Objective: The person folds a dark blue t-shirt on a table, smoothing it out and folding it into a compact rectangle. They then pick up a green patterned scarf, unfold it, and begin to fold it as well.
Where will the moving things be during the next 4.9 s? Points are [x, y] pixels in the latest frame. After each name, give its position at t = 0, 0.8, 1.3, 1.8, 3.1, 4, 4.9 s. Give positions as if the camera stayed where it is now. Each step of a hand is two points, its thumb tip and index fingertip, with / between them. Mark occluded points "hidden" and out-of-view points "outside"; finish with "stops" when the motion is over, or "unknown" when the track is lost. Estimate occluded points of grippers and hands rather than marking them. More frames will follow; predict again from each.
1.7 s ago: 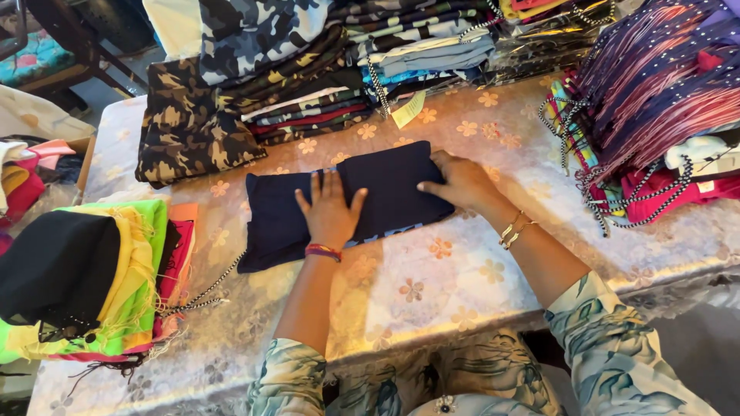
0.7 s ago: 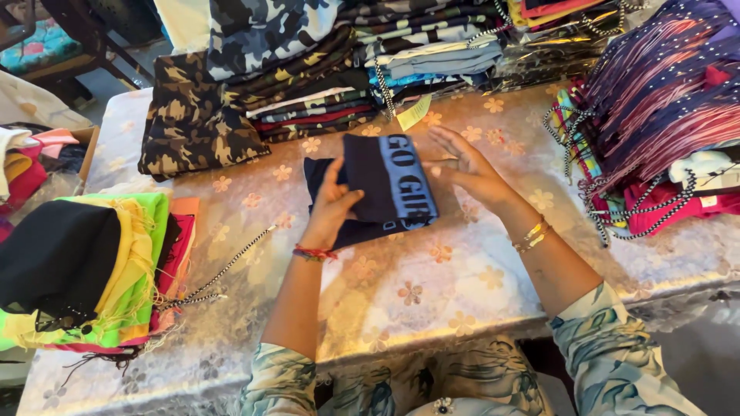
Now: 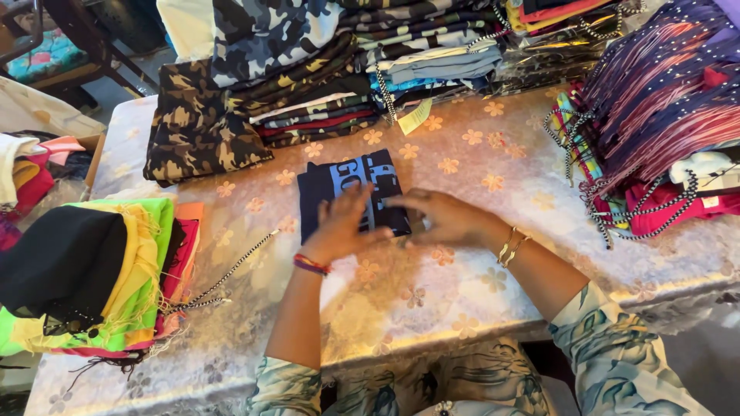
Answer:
dark blue printed t-shirt: [351, 196] [382, 199] [396, 202] [392, 201] stops
left hand: [384, 225]/[363, 179] [322, 178]/[352, 168] [369, 226]/[346, 174] [362, 250]/[361, 222] [384, 196]/[366, 168] [427, 242]/[441, 225] [405, 208]/[411, 185]
right hand: [409, 246]/[387, 204] [425, 191]/[411, 183] [435, 210]/[430, 175] [449, 221]/[457, 218] [402, 210]/[394, 177] [413, 192]/[400, 166] [413, 189]/[402, 167]

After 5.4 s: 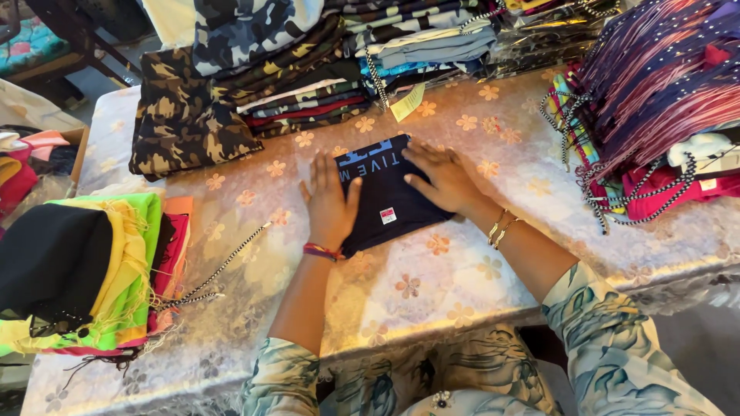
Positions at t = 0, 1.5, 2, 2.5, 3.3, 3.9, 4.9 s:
dark blue printed t-shirt: [385, 194] [387, 192] [347, 184] [338, 179] [334, 175] [225, 192] [45, 258]
left hand: [356, 181]/[324, 155] [362, 187]/[360, 178] [297, 170]/[293, 159] [316, 178]/[311, 166] [321, 178]/[318, 170] [203, 184]/[186, 172] outside
right hand: [408, 180]/[405, 151] [411, 173]/[404, 155] [408, 166]/[404, 149] [400, 190]/[392, 165] stops

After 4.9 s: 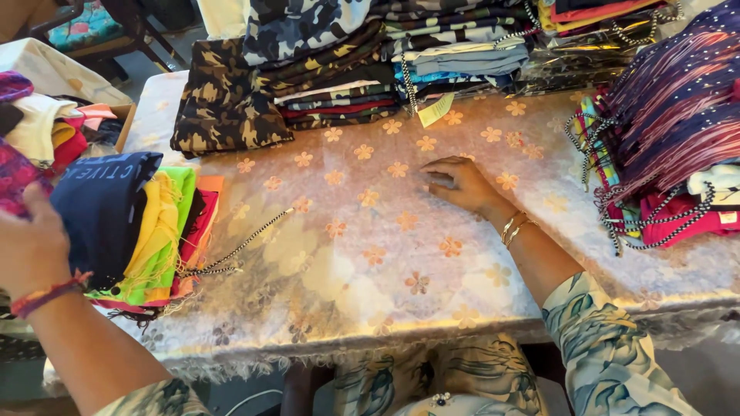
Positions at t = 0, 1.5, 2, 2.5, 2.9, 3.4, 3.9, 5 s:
green patterned scarf: hidden hidden hidden hidden [273, 190] [320, 211] [329, 217] [377, 227]
purple geometric-patterned cloth: hidden hidden hidden hidden [382, 175] [438, 207] [460, 193] [573, 139]
right hand: [429, 189]/[423, 170] [432, 187]/[427, 170] [435, 186]/[430, 170] [430, 186]/[426, 169] [430, 189]/[425, 167] [455, 154]/[450, 141] [464, 174]/[464, 137] [478, 158]/[481, 144]

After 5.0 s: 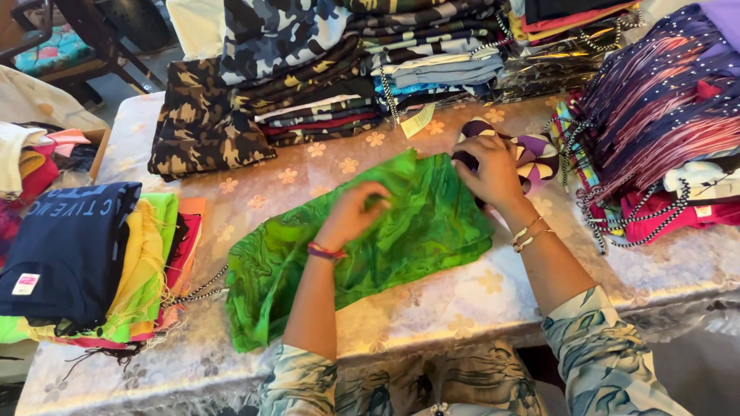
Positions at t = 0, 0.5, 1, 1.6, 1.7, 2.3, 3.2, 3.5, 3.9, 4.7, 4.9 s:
green patterned scarf: [358, 240] [356, 237] [375, 234] [364, 185] [368, 190] [385, 209] [382, 208] [381, 212] [377, 214] stops
purple geometric-patterned cloth: [520, 156] [520, 156] [520, 156] [520, 156] [520, 156] [520, 156] [556, 134] [547, 152] stops
left hand: [381, 204]/[381, 194] [341, 195]/[336, 190] [359, 201]/[356, 186] [238, 184]/[229, 174] [234, 201]/[227, 188] [280, 201]/[258, 184] [333, 178]/[331, 169] [416, 225]/[416, 220] [356, 173]/[354, 164] [406, 193]/[397, 202] [407, 193]/[399, 203]
right hand: [454, 166]/[457, 153] [442, 172]/[441, 160] [443, 181]/[434, 164] [477, 149]/[474, 142] [490, 160]/[484, 153] [494, 152]/[506, 123] [497, 156]/[504, 131] [458, 232]/[436, 195] [436, 202]/[431, 189] [416, 198]/[411, 189] [416, 196]/[415, 192]

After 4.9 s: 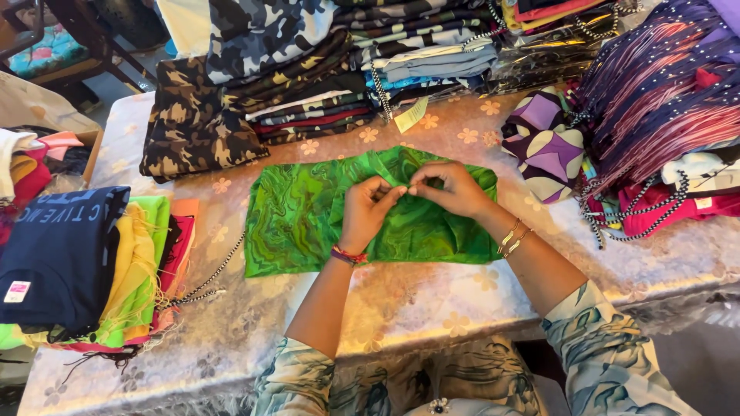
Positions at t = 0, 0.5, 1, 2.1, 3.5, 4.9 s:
green patterned scarf: [373, 215] [374, 212] [372, 216] [378, 207] [419, 167] [413, 168]
left hand: [403, 190]/[395, 200] [370, 172]/[363, 184] [404, 191]/[391, 203] [369, 176]/[366, 185] [184, 198]/[183, 192] [387, 211]/[364, 166]
right hand: [413, 193]/[412, 188] [444, 152]/[442, 148] [420, 190]/[419, 184] [460, 140]/[461, 141] [571, 106]/[574, 93] [496, 130]/[488, 118]

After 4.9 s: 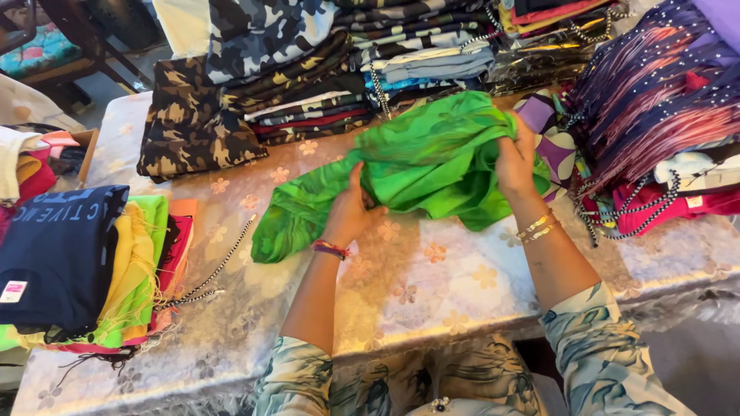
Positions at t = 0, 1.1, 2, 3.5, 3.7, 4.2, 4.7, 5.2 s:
green patterned scarf: [410, 168] [427, 172] [408, 154] [403, 160] [386, 165] [406, 175] [410, 164] [413, 161]
left hand: [385, 210]/[362, 165] [376, 213]/[358, 191] [287, 175]/[229, 145] [254, 176]/[247, 166] [216, 184]/[211, 174] [361, 213]/[345, 174] [284, 170]/[268, 151] [391, 213]/[384, 188]
right hand: [492, 130]/[484, 118] [516, 117]/[508, 106] [536, 108]/[532, 94] [480, 136]/[469, 123] [540, 108]/[534, 97] [478, 145]/[480, 128] [444, 226]/[422, 185] [491, 140]/[481, 135]

